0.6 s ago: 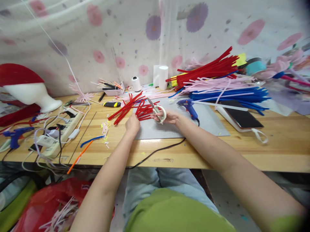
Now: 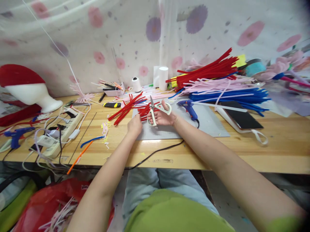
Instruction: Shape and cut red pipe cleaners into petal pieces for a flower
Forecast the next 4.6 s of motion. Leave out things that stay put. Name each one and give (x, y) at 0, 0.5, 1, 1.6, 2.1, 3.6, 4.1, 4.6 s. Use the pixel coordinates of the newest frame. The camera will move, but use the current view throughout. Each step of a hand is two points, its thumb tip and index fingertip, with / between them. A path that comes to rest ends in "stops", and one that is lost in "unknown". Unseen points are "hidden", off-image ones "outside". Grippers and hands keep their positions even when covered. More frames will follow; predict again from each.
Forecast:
white-handled scissors: (155, 110) (157, 107) (157, 106) (164, 108) (168, 106) (179, 113) stops
red pipe cleaner: (145, 110) (148, 109) (146, 110) (141, 105) (141, 107) hidden hidden hidden
red pipe cleaner: hidden hidden hidden hidden hidden (150, 106) (153, 99) (151, 102)
left hand: (139, 118)/(140, 118) (143, 119)/(145, 118) (141, 117)/(142, 118) (136, 113)/(137, 114) (138, 110)/(138, 106) (143, 111)/(142, 110) (151, 110)/(155, 110) (154, 110)/(155, 113)
right hand: (161, 100)/(151, 113) (164, 98)/(152, 108) (160, 99)/(156, 107) (163, 102)/(162, 112) (169, 111)/(170, 109) (157, 108)/(155, 108) (152, 101)/(149, 102) (148, 103)/(146, 110)

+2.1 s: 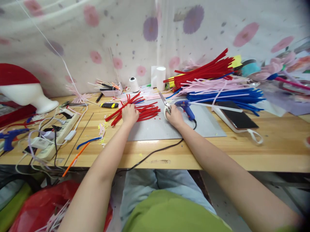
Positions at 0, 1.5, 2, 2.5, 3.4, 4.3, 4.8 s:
white-handled scissors: (166, 106) (176, 113) (176, 113) (176, 113) (176, 113) (176, 113) (167, 113)
red pipe cleaner: hidden (147, 106) (150, 99) (148, 103) (148, 110) (148, 112) (138, 114)
left hand: (135, 110)/(135, 107) (140, 112)/(140, 110) (149, 111)/(152, 111) (151, 111)/(152, 114) (146, 116)/(148, 120) (146, 118)/(145, 120) (135, 119)/(135, 118)
right hand: (166, 112)/(168, 110) (155, 108)/(152, 108) (149, 102)/(147, 102) (145, 104)/(143, 111) (152, 98)/(148, 102) (151, 103)/(149, 104) (169, 113)/(168, 111)

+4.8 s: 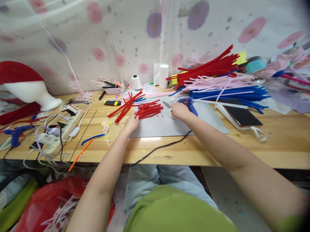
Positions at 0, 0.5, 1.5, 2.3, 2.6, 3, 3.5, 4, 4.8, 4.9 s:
white-handled scissors: (170, 110) (165, 108) (150, 105) (154, 103) (155, 103) (156, 103) (161, 108) stops
red pipe cleaner: (140, 111) (140, 111) (142, 105) (145, 104) (144, 105) (143, 104) (142, 108) (141, 109) (149, 109) (149, 109)
left hand: (138, 116)/(138, 115) (136, 116)/(136, 118) (138, 112)/(139, 112) (140, 111)/(141, 110) (140, 112)/(143, 112) (138, 110)/(141, 111) (137, 111)/(140, 111) (134, 110)/(137, 109) (144, 115)/(146, 115) (144, 115)/(145, 114)

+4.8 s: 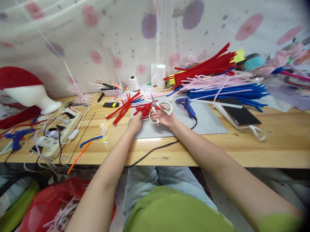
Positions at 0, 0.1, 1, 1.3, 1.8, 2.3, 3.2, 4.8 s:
white-handled scissors: (157, 108) (156, 108) (165, 103) (165, 102) (164, 101) (163, 102) (164, 107) (163, 110)
red pipe cleaner: hidden hidden hidden hidden hidden (125, 99) (133, 98) (142, 93)
left hand: (142, 116)/(144, 116) (141, 116)/(143, 116) (144, 113)/(142, 106) (149, 116)/(146, 107) (133, 103)/(131, 101) (117, 104)/(118, 104) (125, 106)/(126, 105) unknown
right hand: (158, 104)/(155, 109) (157, 106)/(155, 110) (163, 107)/(165, 106) (163, 108)/(165, 107) (163, 108)/(166, 107) (163, 110)/(166, 106) (165, 110)/(165, 106) (147, 95)/(145, 99)

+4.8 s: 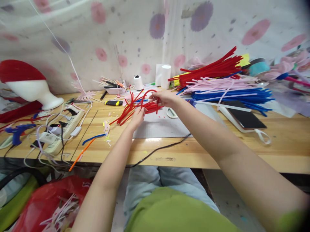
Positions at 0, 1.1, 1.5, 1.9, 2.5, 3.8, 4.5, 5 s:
red pipe cleaner: (148, 92) (151, 100) (151, 101) (151, 103) (151, 108) (150, 107) (143, 110) (142, 109)

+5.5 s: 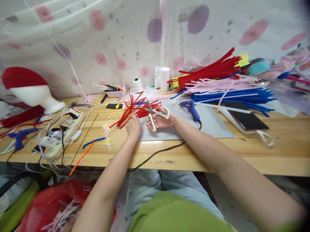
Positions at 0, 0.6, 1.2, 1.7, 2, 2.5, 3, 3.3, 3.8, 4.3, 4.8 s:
white-handled scissors: (154, 113) (156, 108) (156, 107) (158, 107) (165, 105) (168, 107) (171, 105) (170, 108) (182, 112) stops
red pipe cleaner: (140, 111) (146, 110) (146, 109) (147, 109) (140, 108) hidden hidden hidden hidden hidden hidden
red pipe cleaner: hidden hidden hidden hidden hidden hidden (127, 103) (133, 95) (149, 109) (150, 93) (146, 98)
left hand: (137, 118)/(135, 117) (141, 120)/(140, 117) (142, 118)/(141, 115) (141, 117)/(141, 115) (137, 114)/(136, 111) (136, 115)/(134, 112) (123, 111)/(122, 110) (129, 111)/(131, 113) (143, 116)/(144, 114) (151, 115)/(155, 116) (157, 119)/(163, 121)
right hand: (157, 104)/(148, 121) (162, 98)/(151, 112) (163, 97)/(154, 106) (156, 105)/(158, 109) (167, 98)/(163, 109) (166, 111)/(170, 110) (170, 112)/(173, 108) (173, 113)/(173, 109) (161, 108)/(157, 103) (151, 99)/(147, 98) (149, 104)/(145, 101)

